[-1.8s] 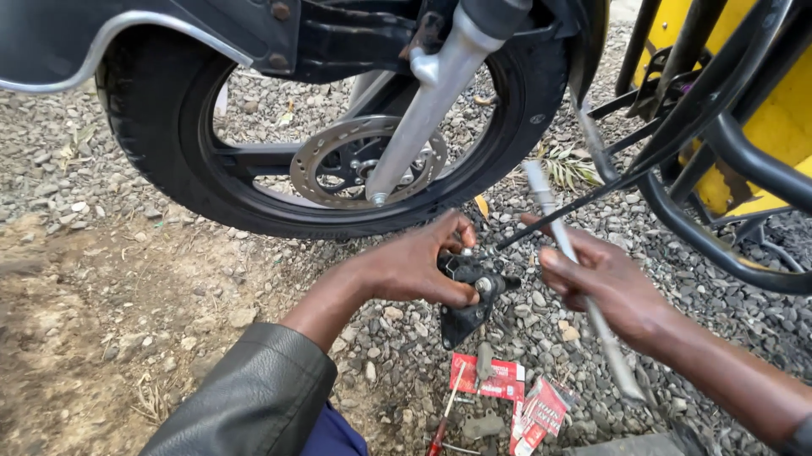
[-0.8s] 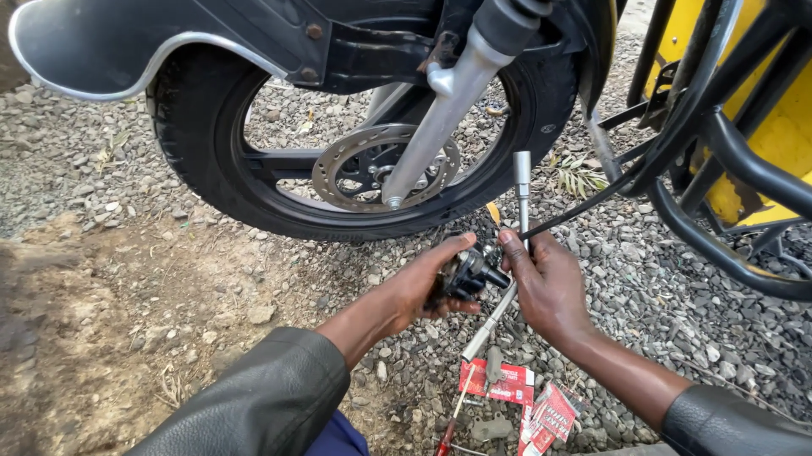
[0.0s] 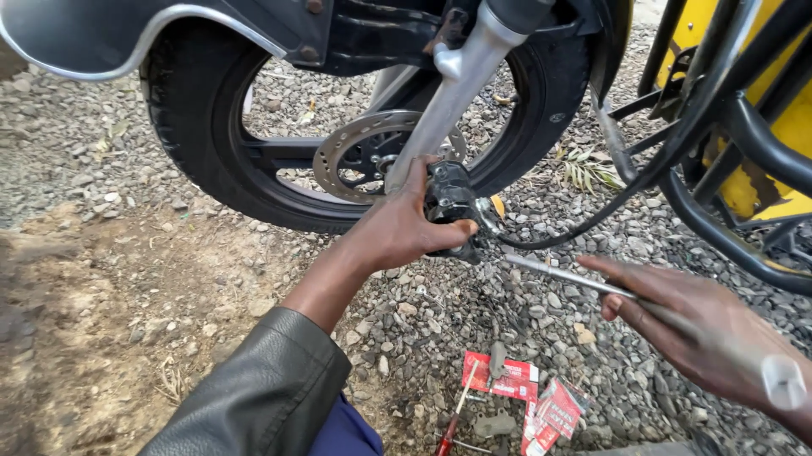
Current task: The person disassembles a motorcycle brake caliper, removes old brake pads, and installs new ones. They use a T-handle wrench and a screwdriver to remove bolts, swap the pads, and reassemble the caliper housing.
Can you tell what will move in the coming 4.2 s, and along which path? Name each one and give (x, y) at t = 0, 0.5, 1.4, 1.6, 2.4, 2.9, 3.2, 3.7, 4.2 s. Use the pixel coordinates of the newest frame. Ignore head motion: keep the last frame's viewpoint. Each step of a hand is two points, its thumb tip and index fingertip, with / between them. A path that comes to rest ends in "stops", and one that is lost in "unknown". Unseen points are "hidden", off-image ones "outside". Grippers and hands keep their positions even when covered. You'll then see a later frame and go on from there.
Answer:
black brake caliper: (453, 203) (464, 198) (461, 201) (464, 200) (467, 203) (477, 215) (459, 209) (490, 238) (511, 236)
silver three-way socket wrench: (647, 304) (643, 286) (627, 281) (622, 283) (620, 285) (629, 259) (631, 302) (527, 365) (527, 365)
left hand: (473, 230)/(419, 146) (486, 234)/(432, 140) (489, 233)/(444, 156) (492, 231)/(453, 170) (490, 240)/(462, 169) (504, 234)/(465, 178) (483, 213)/(413, 168) (509, 220)/(452, 218) (516, 212)/(454, 231)
right hand: (617, 309)/(578, 253) (604, 300)/(571, 253) (593, 295)/(566, 258) (593, 292)/(566, 254) (578, 272)/(557, 257) (635, 230)/(615, 247) (612, 290)/(604, 306) (523, 337)/(532, 334) (498, 258)/(547, 218)

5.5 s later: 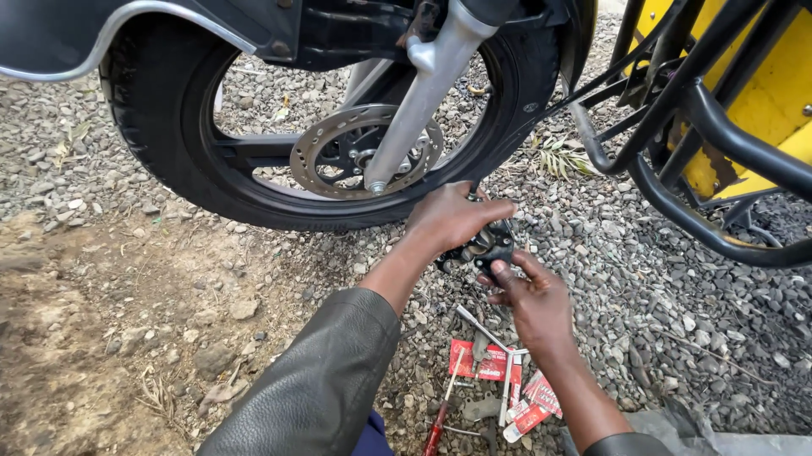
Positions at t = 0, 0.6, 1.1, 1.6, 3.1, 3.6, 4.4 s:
black brake caliper: (482, 243) (478, 237) (474, 220) (468, 222) (505, 242) (498, 263) (485, 258)
red-handled screwdriver: (444, 404) (444, 404) (447, 388) (449, 378) (495, 300) (489, 315) (491, 311)
left hand: (520, 208)/(480, 216) (494, 202)/(501, 201) (476, 168)/(486, 196) (463, 163)/(477, 197) (476, 187)/(510, 187) (490, 206)/(506, 246) (476, 202)/(488, 237)

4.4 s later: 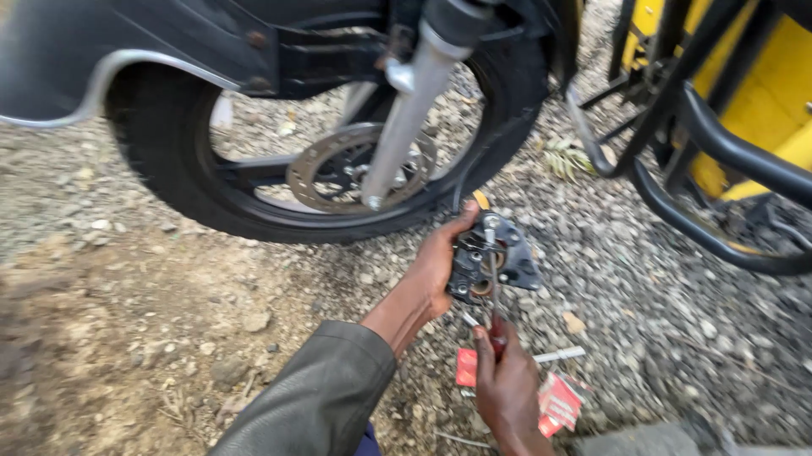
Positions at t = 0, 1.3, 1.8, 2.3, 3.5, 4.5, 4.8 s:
black brake caliper: (488, 257) (491, 249) (489, 245) (489, 243) (490, 240) (489, 240) (485, 233)
red-handled screwdriver: (496, 310) (482, 316) (496, 334) (513, 321) (504, 315) (504, 313) (522, 336)
left hand: (477, 202)/(491, 236) (474, 191)/(502, 226) (474, 190)/(494, 226) (474, 188)/(489, 221) (478, 183)/(488, 212) (474, 187)/(484, 219) (463, 176)/(493, 212)
right hand: (480, 332)/(491, 319) (471, 344)/(447, 380) (484, 378)/(459, 374) (506, 361)/(469, 371) (482, 354)/(463, 371) (483, 355)/(465, 352) (503, 386)/(493, 362)

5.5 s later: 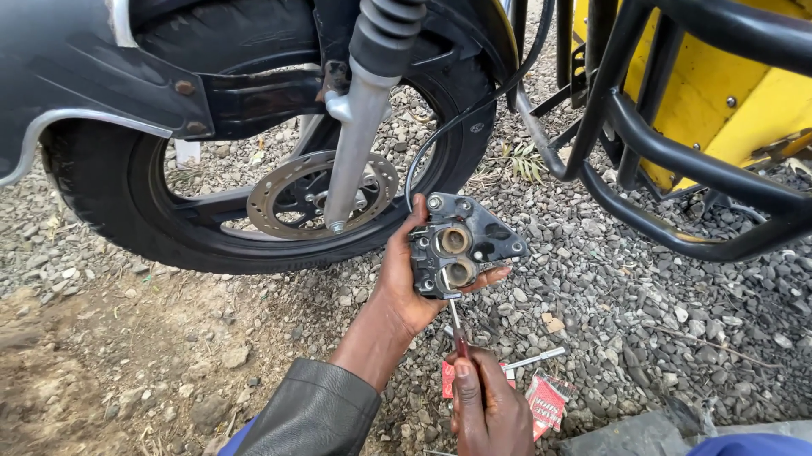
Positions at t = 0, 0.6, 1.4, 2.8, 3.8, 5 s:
black brake caliper: (457, 246) (452, 244) (469, 280) (461, 224) (466, 239) (467, 257)
red-handled screwdriver: (457, 327) (466, 325) (491, 214) (420, 336) (430, 317) (412, 331)
left hand: (421, 196)/(484, 216) (413, 195)/(466, 204) (435, 201)/(490, 244) (420, 203)/(454, 200) (421, 205)/(444, 207) (429, 212)/(454, 226)
right hand: (463, 363)/(444, 365) (466, 385)/(445, 380) (485, 273)/(507, 270) (465, 366)/(456, 339) (476, 355)/(460, 365) (461, 349)/(468, 344)

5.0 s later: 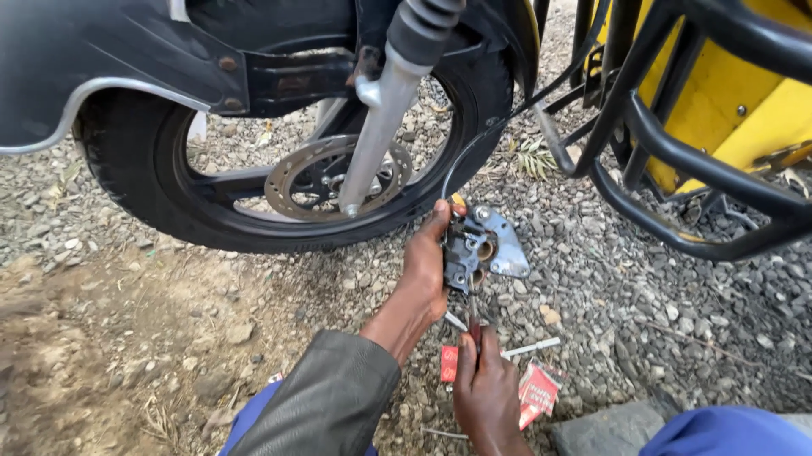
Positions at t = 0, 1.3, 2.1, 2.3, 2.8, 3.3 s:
black brake caliper: (478, 250) (470, 245) (474, 241) (474, 265) (478, 284) (477, 272)
red-handled screwdriver: (475, 319) (417, 275) (439, 404) (431, 421) (406, 383) (406, 383)
left hand: (443, 202)/(467, 218) (451, 190)/(479, 208) (424, 179)/(480, 213) (440, 197)/(478, 230) (470, 220)/(479, 236) (470, 221)/(484, 240)
right hand: (466, 341)/(471, 335) (461, 358)/(443, 365) (433, 423)/(439, 426) (432, 443)/(437, 443) (450, 401)/(460, 407) (475, 274)/(496, 243)

